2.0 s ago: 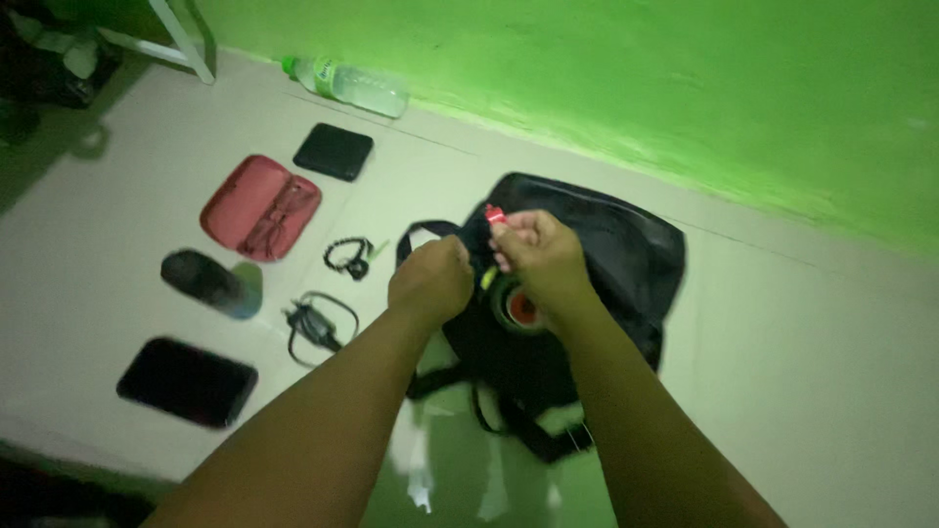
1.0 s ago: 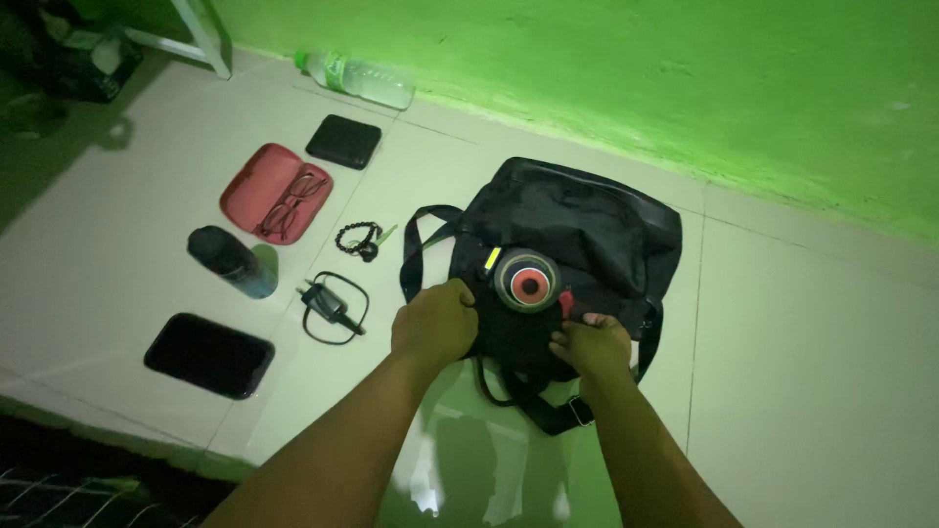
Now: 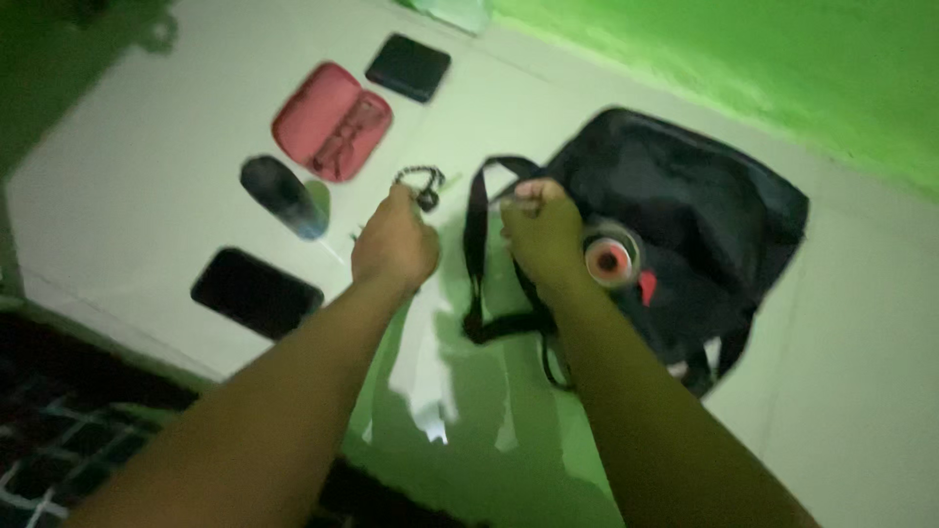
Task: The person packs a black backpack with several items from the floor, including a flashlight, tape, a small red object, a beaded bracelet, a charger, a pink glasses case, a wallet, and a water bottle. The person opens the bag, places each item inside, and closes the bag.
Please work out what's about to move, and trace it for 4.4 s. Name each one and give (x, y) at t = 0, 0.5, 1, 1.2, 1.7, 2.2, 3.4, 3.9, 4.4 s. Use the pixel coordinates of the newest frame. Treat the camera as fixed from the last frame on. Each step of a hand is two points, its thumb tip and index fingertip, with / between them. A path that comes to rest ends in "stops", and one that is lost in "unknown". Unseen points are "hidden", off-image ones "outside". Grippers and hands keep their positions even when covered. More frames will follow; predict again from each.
beaded bracelet with key: (423, 186) (400, 167) (449, 176) (484, 176) (543, 189) (606, 227) (653, 280) stops
left hand: (419, 226)/(412, 198) (387, 204)/(385, 187) (459, 163)/(454, 160) (506, 184)/(501, 185) (524, 162)/(528, 187) (587, 217)/(590, 203) (590, 288)/(607, 272) (481, 251)/(479, 245) (452, 246)/(449, 244)
right hand: (502, 208)/(515, 195) (431, 217)/(424, 198) (458, 164)/(459, 173) (512, 170)/(502, 172) (608, 182)/(585, 181) (622, 271)/(603, 267) (655, 306)/(654, 292) (563, 257)/(554, 255) (532, 251)/(535, 239)

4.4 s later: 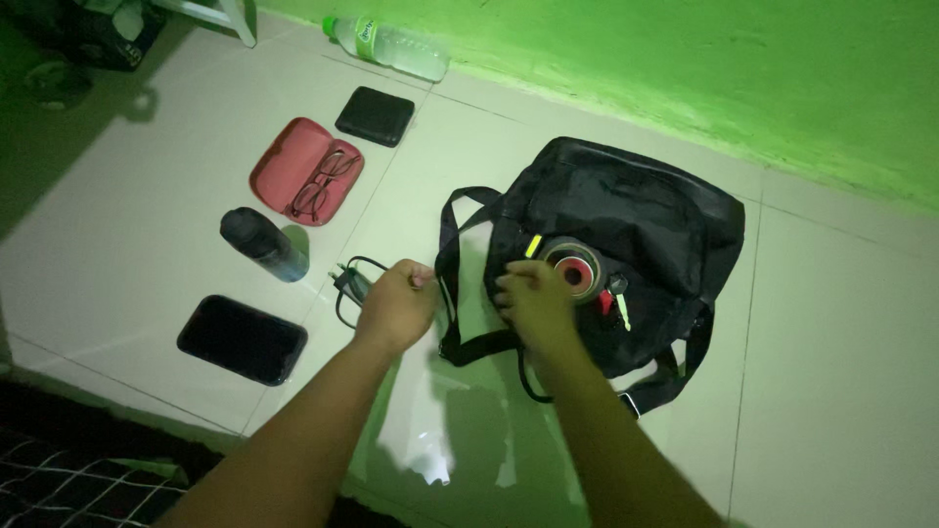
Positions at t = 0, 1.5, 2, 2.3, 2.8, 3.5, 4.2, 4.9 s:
black charger with cable: (357, 287) (361, 290) (392, 301) (407, 308) (424, 296) (502, 239) (625, 255) (614, 265)
left hand: (431, 281)/(429, 279) (390, 304)/(347, 266) (396, 306)/(390, 284) (418, 315)/(399, 292) (434, 304)/(404, 280) (503, 254)/(477, 204) (597, 239)/(601, 237) (581, 238)/(607, 221)
right hand: (506, 279)/(509, 268) (631, 236)/(691, 198) (693, 199)/(711, 193) (697, 203)/(726, 198) (641, 281)/(655, 272) (537, 235)/(530, 219) (638, 247)/(597, 237) (632, 266)/(623, 251)

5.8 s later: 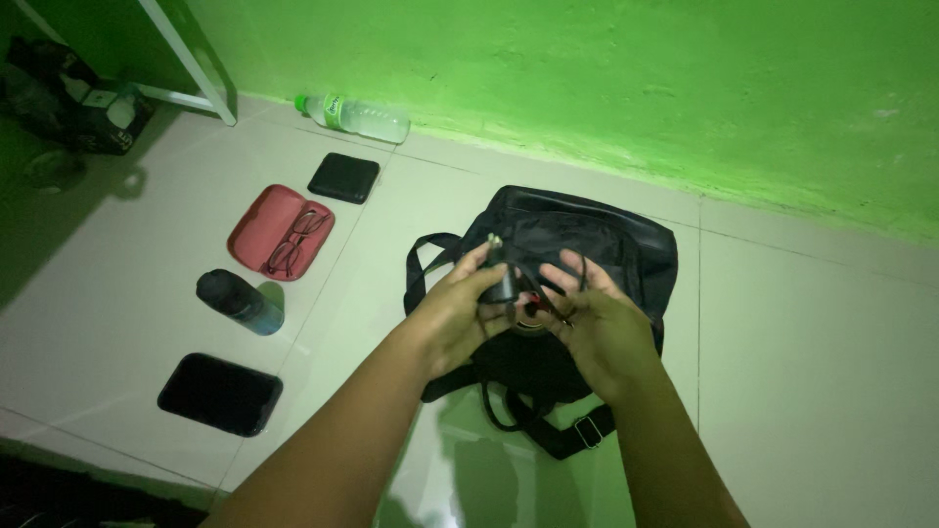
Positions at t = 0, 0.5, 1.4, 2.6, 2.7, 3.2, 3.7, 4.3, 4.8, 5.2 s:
black backpack: (560, 290) (560, 290) (560, 290) (560, 290) (560, 290) (562, 291) (545, 285) (513, 275) stops
black charger with cable: (500, 283) (528, 264) (522, 271) (577, 325) (578, 322) (578, 313) hidden hidden hidden hidden
left hand: (500, 271)/(497, 248) (493, 254)/(525, 227) (506, 280)/(517, 247) (560, 308)/(569, 274) (563, 294)/(574, 270) (570, 286)/(566, 247) (472, 338)/(463, 313) (430, 288)/(411, 263) (433, 268)/(431, 267) (430, 304)/(431, 261)
right hand: (574, 295)/(566, 254) (536, 283)/(540, 237) (522, 300)/(529, 247) (576, 331)/(584, 335) (580, 324)/(581, 331) (605, 315)/(618, 322) (595, 306)/(635, 284) (566, 254)/(595, 237) (599, 329)/(582, 323) (585, 326)/(590, 295)

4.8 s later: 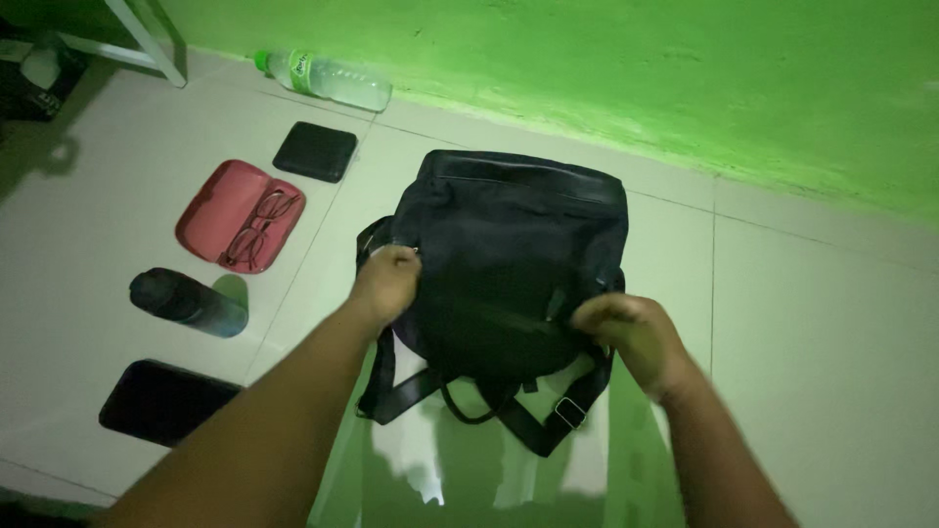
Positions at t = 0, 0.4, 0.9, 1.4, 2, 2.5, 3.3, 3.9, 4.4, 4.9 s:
black backpack: (506, 264) (505, 264) (506, 271) (497, 271) (504, 273) (504, 277) (495, 280) (506, 276) (511, 284) (502, 279)
left hand: (411, 256)/(408, 252) (408, 295)/(407, 245) (406, 288)/(411, 268) (404, 289)/(413, 273) (406, 249)/(404, 269) (422, 261)/(390, 274) (434, 325)/(417, 346) (448, 328)/(429, 362) (460, 328)/(449, 356) (427, 323)/(411, 346)
right hand: (598, 326)/(580, 319) (581, 319)/(587, 284) (561, 281)/(560, 265) (428, 267)/(419, 241) (416, 281)/(417, 276) (409, 294)/(397, 280) (414, 347)/(425, 362) (457, 370)/(455, 375) (445, 359)/(445, 365) (444, 369)/(454, 371)

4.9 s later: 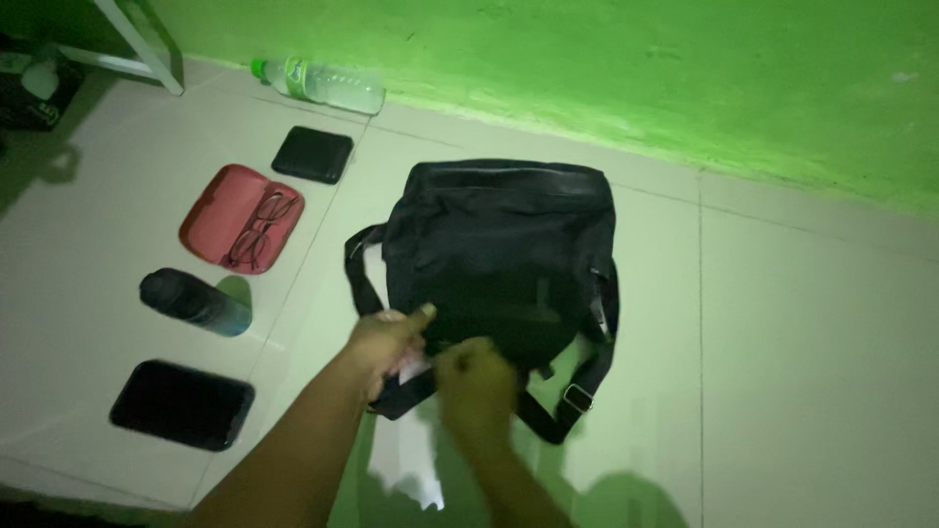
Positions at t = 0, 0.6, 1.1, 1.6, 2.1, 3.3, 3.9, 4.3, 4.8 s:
left hand: (428, 313)/(414, 335) (498, 367)/(502, 353) (527, 360)/(517, 340) (521, 335)/(514, 323) (521, 289)/(515, 296) (563, 281)/(531, 279) (551, 320)/(531, 303) (527, 283)/(514, 272) (422, 337)/(399, 327)
right hand: (445, 356)/(455, 358) (544, 359)/(550, 355) (583, 307)/(591, 292) (568, 326)/(558, 330) (600, 290)/(592, 282) (567, 332)/(569, 329) (448, 391)/(455, 381) (521, 313)/(541, 250) (514, 282)/(529, 259)

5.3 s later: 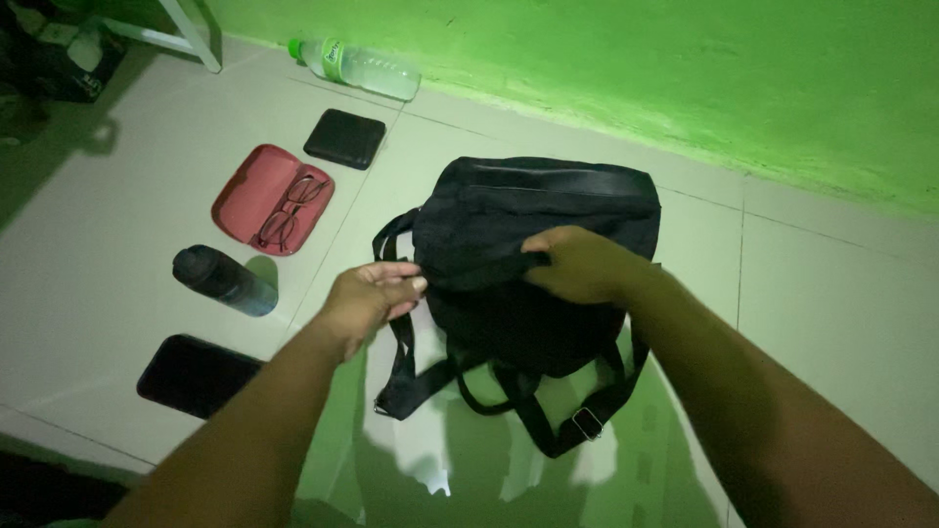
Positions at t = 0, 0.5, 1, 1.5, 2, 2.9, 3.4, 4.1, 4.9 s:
black backpack: (531, 264) (546, 284) (550, 265) (546, 280) (577, 242) (527, 236) (549, 233) (542, 237) (551, 239)
left hand: (417, 287)/(416, 274) (426, 223)/(421, 223) (430, 301)/(415, 268) (449, 352)/(470, 324) (507, 329)/(467, 300) (568, 277)/(575, 246) (558, 251)/(562, 239) (309, 226)/(304, 235) (286, 232)/(253, 248)
right hand: (528, 275)/(524, 276) (592, 289)/(583, 291) (640, 138)/(632, 149) (606, 163)/(619, 165) (732, 87)/(742, 108) (638, 96)/(644, 114) (651, 73)/(667, 97) (639, 111)/(671, 83) (366, 170)/(385, 152)

